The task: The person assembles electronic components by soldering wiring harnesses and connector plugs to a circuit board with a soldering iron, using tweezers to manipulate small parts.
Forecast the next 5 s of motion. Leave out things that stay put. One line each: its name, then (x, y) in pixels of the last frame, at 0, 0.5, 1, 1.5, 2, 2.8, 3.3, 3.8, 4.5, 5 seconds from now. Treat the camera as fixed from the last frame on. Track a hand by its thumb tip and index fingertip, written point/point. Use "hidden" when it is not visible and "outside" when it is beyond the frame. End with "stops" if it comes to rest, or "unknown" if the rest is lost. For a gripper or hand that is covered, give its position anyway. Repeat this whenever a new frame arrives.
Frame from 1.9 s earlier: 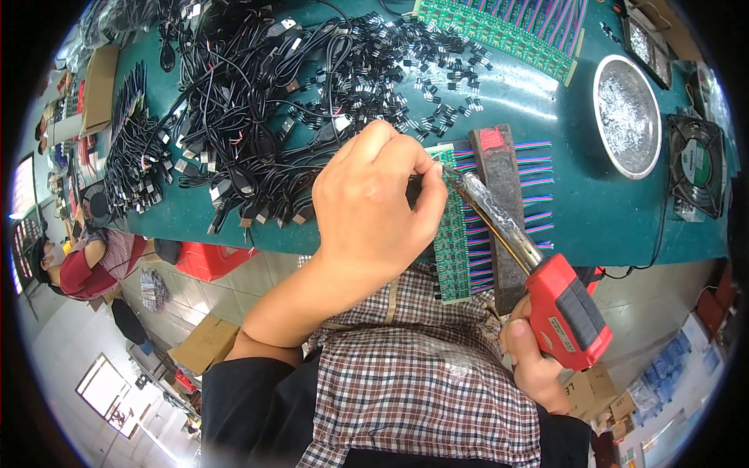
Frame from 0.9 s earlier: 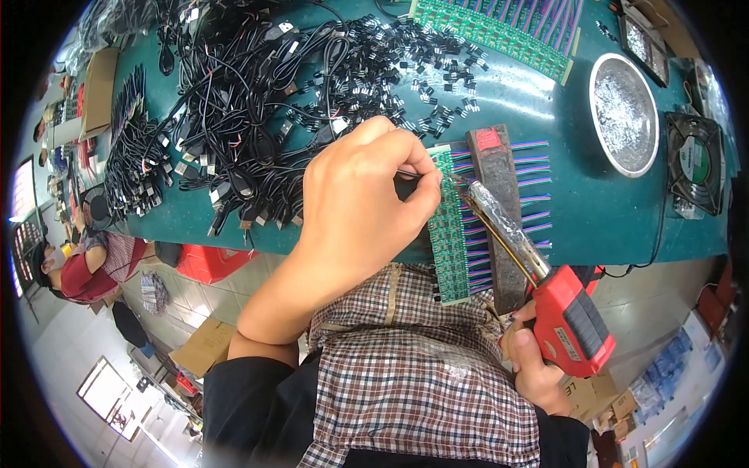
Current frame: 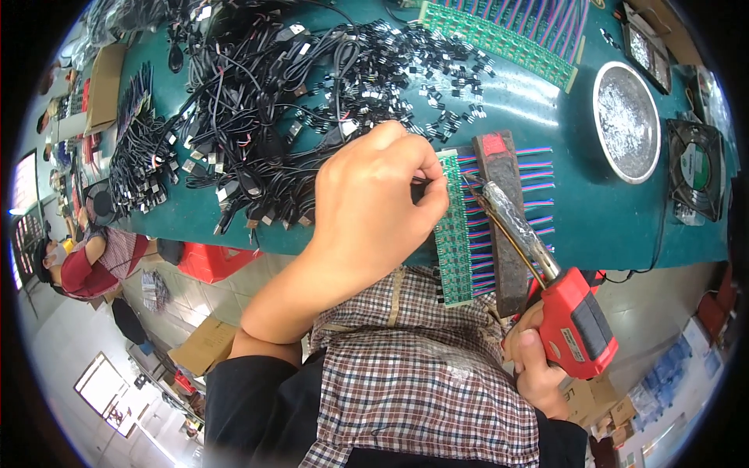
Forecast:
red soldering gun: (566, 300) (577, 299) (581, 301) (570, 305) (553, 300) (561, 302) (558, 307) (551, 304) (551, 302) (567, 305)
black USB cable: (419, 181) (383, 173) stops
black USB cable: hidden (339, 114) (189, 100) (422, 217) (420, 207) (422, 207) (426, 207) (431, 206) (431, 207) (401, 210)
left hand: (430, 178)/(426, 175) (329, 124)/(332, 114) (110, 116)/(120, 97) (436, 200)/(437, 199) (429, 193)/(426, 193) stops
right hand: (517, 333)/(524, 332) (530, 330)/(532, 326) (532, 331)/(532, 330) (522, 337)/(527, 334) (510, 334)/(514, 329) (514, 335)/(522, 337) (512, 340)/(521, 326) (510, 338)/(516, 335) (508, 338)/(516, 336) (520, 338)/(524, 327)

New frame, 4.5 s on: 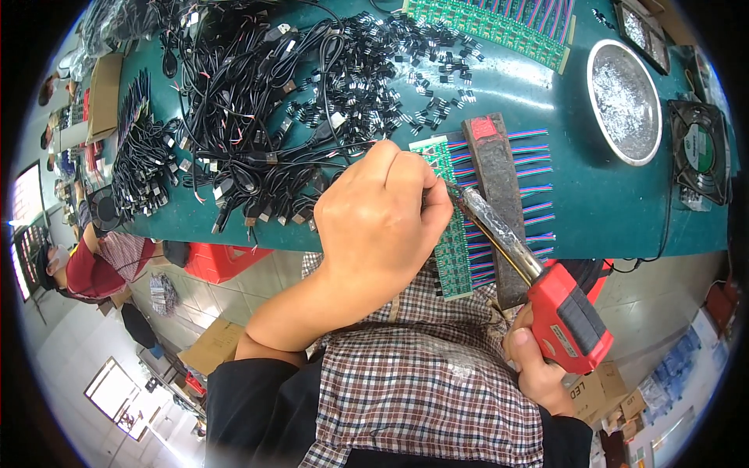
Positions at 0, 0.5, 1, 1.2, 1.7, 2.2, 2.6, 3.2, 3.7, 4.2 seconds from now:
red soldering gun: (555, 292) (571, 296) (584, 290) (591, 291) (596, 291) (595, 297) (610, 252) (572, 196) (631, 249) (559, 303)
black USB cable: (424, 197) (392, 200) (356, 205) (340, 208) (340, 208) (340, 208) (340, 208) (340, 208) hidden hidden
black USB cable: hidden hidden hidden hidden (176, 122) (134, 167) (408, 235) (446, 268) (402, 227) (417, 192)
left hand: (423, 184)/(419, 187) (422, 183)/(417, 188) (416, 176)/(413, 171) (265, 135)/(262, 119) (173, 162)/(163, 150) (62, 147)/(58, 133) (447, 234)/(443, 228) (461, 263)/(465, 261) (428, 212)/(427, 211) (422, 186)/(419, 184)
right hand: (511, 331)/(519, 330) (522, 331)/(527, 319) (538, 324)/(538, 307) (545, 322)/(544, 305) (550, 322)/(550, 305) (545, 328)/(548, 307) (520, 298)/(555, 259) (486, 269)/(537, 213) (535, 303)/(568, 254) (513, 335)/(524, 315)

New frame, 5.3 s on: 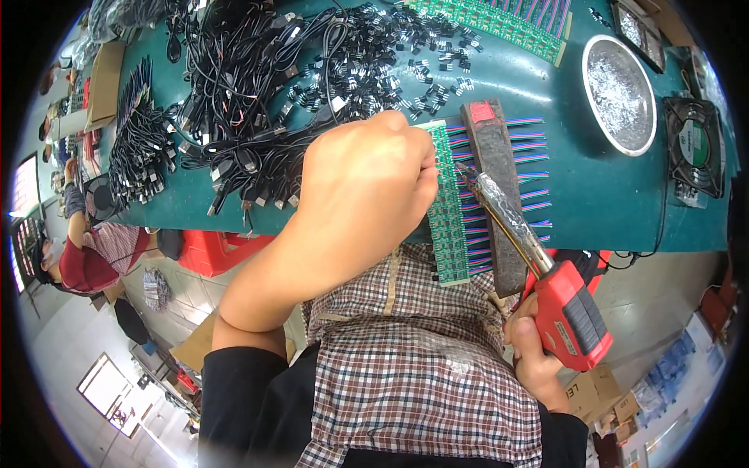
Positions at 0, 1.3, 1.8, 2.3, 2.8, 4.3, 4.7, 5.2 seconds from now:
red soldering gun: (561, 291) (594, 293) (572, 302) (549, 295) (563, 296) (582, 293) (578, 293) (581, 284)
black USB cable: hidden hidden (408, 186) (408, 182) (413, 182) (372, 206) hidden hidden
black USB cable: hidden hidden hidden hidden hidden (335, 96) (403, 184) (405, 187)
left hand: (421, 164)/(413, 165) (448, 172)/(440, 168) (425, 180)/(417, 176) (423, 177)/(414, 172) (422, 176)/(414, 173) (275, 111)/(270, 101) (428, 183)/(425, 179) (430, 185)/(427, 184)
right hand: (505, 327)/(514, 304) (548, 317)/(544, 319) (522, 330)/(530, 319) (508, 327)/(512, 321) (517, 324)/(523, 321) (535, 319)/(536, 316) (530, 321)/(533, 319) (518, 320)/(531, 293)

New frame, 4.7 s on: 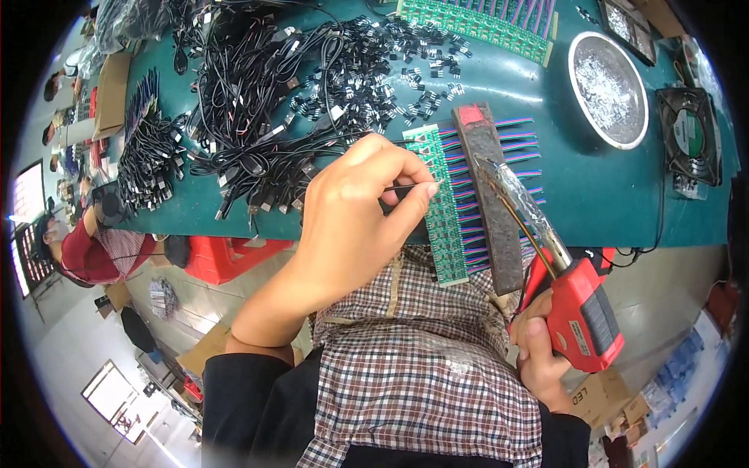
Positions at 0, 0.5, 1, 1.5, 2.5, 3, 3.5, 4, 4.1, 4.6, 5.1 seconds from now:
red soldering gun: (576, 290) (578, 280) (571, 206) (577, 215) (550, 291) (546, 290) (559, 294) (555, 300) (554, 300) (558, 302) (549, 299)
black USB cable: (398, 188) (399, 191) (420, 243) (411, 253) (408, 195) (413, 198) (411, 199) (410, 186) (410, 185) (413, 189) (415, 190)
left hand: (421, 187)/(418, 183) (423, 188)/(421, 188) (459, 258)/(455, 253) (437, 240)/(437, 236) (423, 181)/(412, 184) (424, 181)/(411, 187) (421, 183)/(411, 186) (426, 187)/(418, 180) stops
right hand: (528, 319)/(532, 318) (516, 319)/(529, 292) (478, 274)/(507, 222) (485, 273)/(514, 239) (511, 325)/(516, 315) (510, 320)/(511, 319) (514, 325)/(521, 324) (510, 333)/(516, 314) (512, 331)/(516, 321) (512, 331)/(519, 331) (515, 328)/(519, 330)

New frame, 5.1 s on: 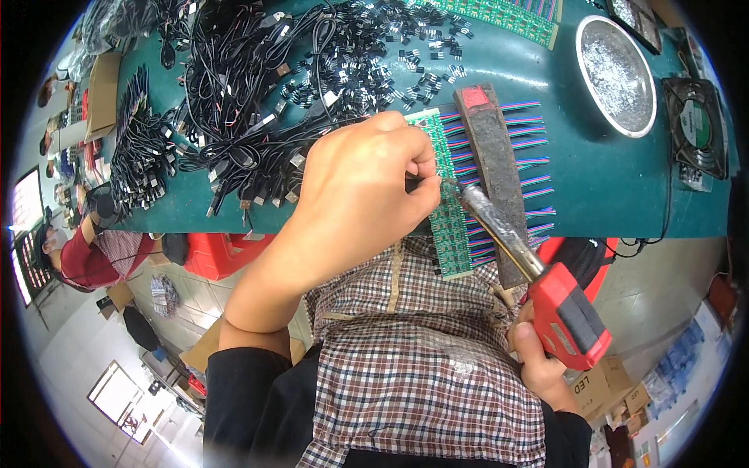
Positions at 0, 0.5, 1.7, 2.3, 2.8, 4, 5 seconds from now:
red soldering gun: (555, 294) (570, 293) (591, 287) (579, 234) (558, 233) (578, 253) (549, 291)
black USB cable: (413, 179) (414, 180) (348, 201) hidden hidden hidden hidden
black USB cable: hidden hidden (243, 115) (416, 244) (364, 210) (399, 207) (412, 201)
left hand: (424, 175)/(414, 170) (422, 177)/(414, 172) (309, 65)/(317, 53) (456, 241)/(448, 238) (457, 292)/(463, 286) (424, 195)/(420, 193) (427, 183)/(419, 184)
right hand: (519, 324)/(524, 325) (524, 325)/(530, 323) (542, 314)/(542, 314) (483, 275)/(523, 248) (484, 292)/(510, 256) (488, 292)/(512, 257) (511, 321)/(515, 320)

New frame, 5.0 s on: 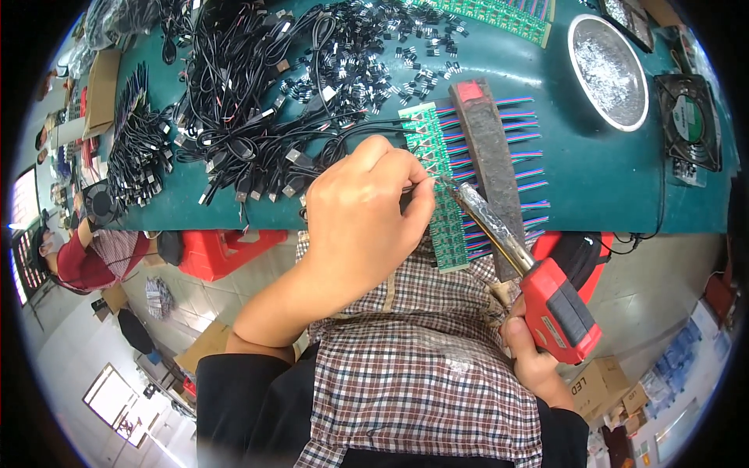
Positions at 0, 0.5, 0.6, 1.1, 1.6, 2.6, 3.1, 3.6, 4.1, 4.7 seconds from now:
red soldering gun: (547, 289) (558, 295) (558, 295) (552, 296) (558, 298) (571, 289) (574, 289) (576, 289) (576, 291) (581, 254)
black USB cable: (406, 197) (408, 196) (407, 196) (413, 199) (389, 209) (337, 231) (337, 231) (337, 231) (337, 231) hidden
black USB cable: hidden hidden hidden hidden hidden (298, 93) (238, 124) (199, 138) (120, 106) (399, 214)
right hand: (508, 320)/(512, 319) (512, 324)/(522, 324) (512, 326)/(521, 321) (511, 328)/(515, 322) (514, 327)/(521, 328) (526, 320)/(530, 316) (528, 317)/(529, 317) (528, 318)/(529, 320) (530, 319)/(530, 318) (505, 297)/(522, 268)

